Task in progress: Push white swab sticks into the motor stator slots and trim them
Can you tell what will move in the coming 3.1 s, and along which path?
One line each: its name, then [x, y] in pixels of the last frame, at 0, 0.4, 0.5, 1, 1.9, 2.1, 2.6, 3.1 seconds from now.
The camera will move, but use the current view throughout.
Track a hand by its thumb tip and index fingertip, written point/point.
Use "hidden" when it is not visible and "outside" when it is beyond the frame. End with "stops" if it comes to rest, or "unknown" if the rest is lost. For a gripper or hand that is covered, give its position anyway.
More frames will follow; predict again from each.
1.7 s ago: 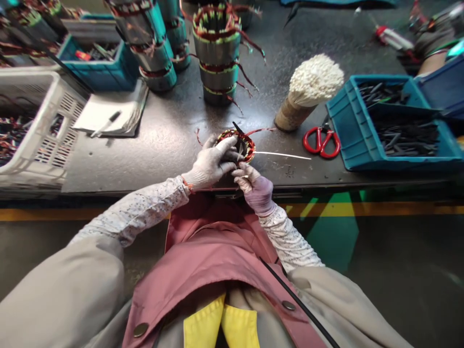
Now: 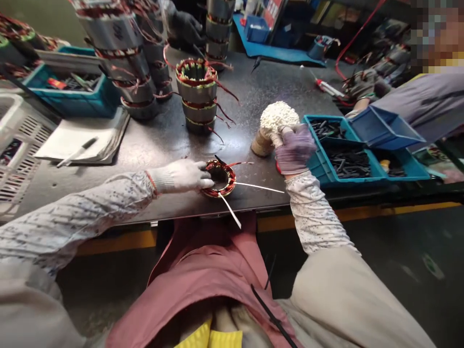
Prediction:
thin white stick: [260, 187] [257, 165] [253, 161] [245, 151] stops
thin white stick: [230, 210] [257, 198] [258, 192] [262, 174] stops
thin white stick: hidden [297, 122] [290, 134] [243, 216] [227, 204] [226, 202] [227, 200] [227, 204]
left hand: [202, 189]/[212, 188] [209, 196]/[220, 191] [209, 196]/[219, 190] [221, 197]/[226, 189] [222, 191]/[223, 168] [222, 189]/[225, 175] [224, 191]/[229, 191] [225, 192]/[230, 190]
right hand: [271, 137]/[277, 135] [309, 111]/[303, 118] [302, 107]/[297, 113] [255, 230]/[255, 231] [225, 206]/[226, 206] [226, 204]/[226, 205] [224, 198]/[227, 201] [225, 200]/[228, 204]

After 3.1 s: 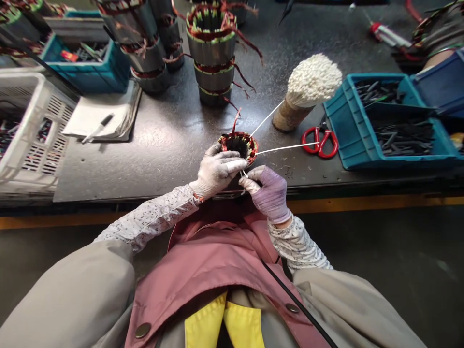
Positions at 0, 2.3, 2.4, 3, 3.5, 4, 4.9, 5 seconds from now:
copper-wound motor stator: [238, 151] [237, 152] [236, 152] [236, 154] [235, 156] [231, 159] [164, 142] [158, 137]
red-handled scissors: [320, 138] [305, 209] [284, 212] [262, 190] [278, 189] [269, 177] [291, 153] [307, 144]
thin white stick: [268, 117] [284, 115] [274, 124] [272, 125] [274, 131] [273, 134] [259, 106] [259, 106]
thin white stick: [287, 147] [292, 156] [282, 158] [281, 165] [277, 97] [273, 40] stops
thin white stick: [244, 178] [255, 167] [255, 168] [251, 132] [285, 53] stops
left hand: [241, 168]/[247, 167] [219, 174]/[225, 134] [231, 179]/[238, 158] [232, 172]/[236, 164] [231, 170]/[233, 166] [225, 172]/[228, 168] [160, 131]/[168, 126] [189, 72]/[201, 39]
right hand: [240, 176]/[243, 181] [301, 198]/[295, 180] [277, 202]/[276, 184] [263, 188]/[258, 174] [271, 180]/[268, 169] [263, 173]/[262, 158] [291, 150]/[292, 144] [281, 151]/[279, 145]

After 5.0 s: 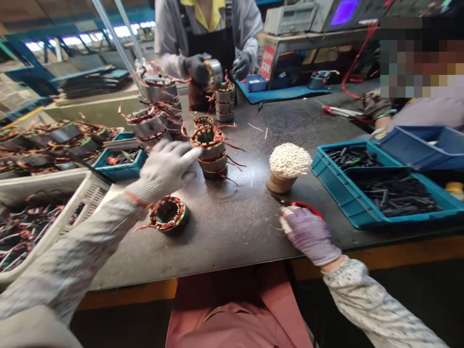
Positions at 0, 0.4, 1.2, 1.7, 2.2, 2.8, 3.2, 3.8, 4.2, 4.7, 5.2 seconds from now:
copper-wound motor stator: [209, 142] [209, 140] [232, 228] [233, 227] [233, 227] [238, 226] [238, 226] [237, 225] [236, 225] [238, 227] [240, 225]
red-handled scissors: [303, 210] [297, 216] [297, 223] stops
thin white stick: hidden hidden hidden [288, 198] [250, 267] [248, 272] [249, 274] [247, 258] [245, 250] [249, 257] [271, 265]
left hand: [193, 171]/[200, 151] [217, 152]/[216, 128] [198, 229]/[211, 226] [232, 247]/[240, 232] [228, 248]/[238, 224] [244, 247]/[247, 229] [245, 248]/[246, 228] unknown
right hand: [281, 216]/[278, 209] [297, 197]/[297, 189] [286, 162]/[291, 167] [307, 198]/[306, 198] [273, 323]/[258, 323] [267, 319]/[255, 314] [267, 317]/[257, 310] [247, 259]/[247, 255] [241, 248]/[244, 252] [252, 271]/[256, 280] [281, 184]/[282, 183]

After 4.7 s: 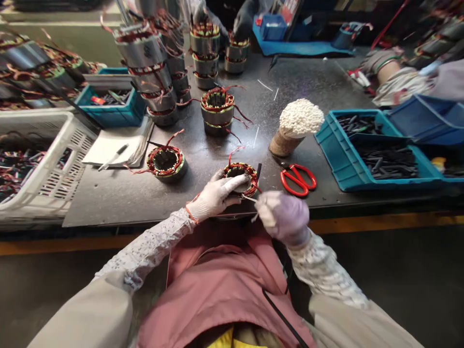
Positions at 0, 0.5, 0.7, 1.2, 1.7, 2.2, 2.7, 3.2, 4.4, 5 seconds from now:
copper-wound motor stator: [240, 180] [242, 180] [243, 184] [243, 184] [245, 185] [251, 178] [252, 179] [251, 178] [251, 182] [248, 185]
thin white stick: [251, 201] [266, 213] [282, 212] [284, 210] [291, 203] [298, 186] [299, 186] [299, 185] [281, 188] [292, 171]
thin white stick: hidden hidden hidden [315, 120] [290, 163] [259, 213] [257, 206] [258, 203] [266, 219] [284, 202]
left hand: [242, 200]/[247, 183] [230, 190]/[238, 188] [231, 194]/[243, 194] [231, 196]/[249, 196] [237, 200]/[248, 196] [250, 198]/[257, 185] [254, 192]/[258, 191] [254, 194]/[259, 195] [241, 192]/[253, 190] [238, 201]/[246, 196]
right hand: [253, 211]/[255, 219] [292, 138]/[292, 139] [288, 136]/[297, 132] [326, 112]/[313, 117] unknown

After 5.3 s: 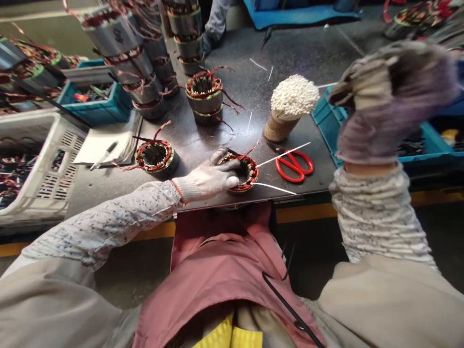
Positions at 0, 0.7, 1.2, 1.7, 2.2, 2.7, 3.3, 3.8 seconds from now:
thin white stick: [283, 154] [273, 135] stops
thin white stick: [276, 188] [283, 164] stops
thin white stick: [328, 85] [258, 191] [248, 202] [246, 201] [241, 189] [243, 191] [247, 187] [246, 195]
left hand: [231, 183]/[239, 186] [239, 187]/[243, 181] [239, 186]/[244, 176] [240, 185]/[246, 173] [238, 185]/[246, 169] [241, 181]/[246, 181] stops
right hand: [369, 62]/[375, 67] [269, 230]/[263, 226] [257, 235]/[252, 231] [258, 232]/[252, 226] [251, 210]/[245, 205] [243, 195]/[243, 197] [241, 182]/[244, 184] [251, 206]/[256, 200]

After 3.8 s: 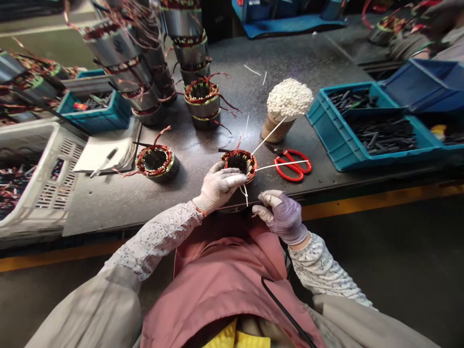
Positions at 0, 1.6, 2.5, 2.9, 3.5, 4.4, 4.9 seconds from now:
copper-wound motor stator: [238, 166] [240, 169] [230, 178] [229, 177] [224, 175] [129, 130] [129, 130]
red-handled scissors: [291, 162] hidden [272, 214] [274, 209] [265, 189] [292, 171] [305, 158]
thin white stick: [268, 135] [273, 138] [259, 142] [262, 146] [252, 152] stops
thin white stick: [281, 163] [284, 166] [272, 171] [263, 151] [242, 139] hidden hidden
thin white stick: [246, 196] [265, 184] [241, 151] [242, 128] stops
left hand: [241, 181]/[246, 182] [238, 196]/[241, 176] [233, 197]/[234, 184] [226, 198]/[231, 185] [234, 191]/[246, 175] [164, 120]/[177, 109] [212, 121]/[214, 89]

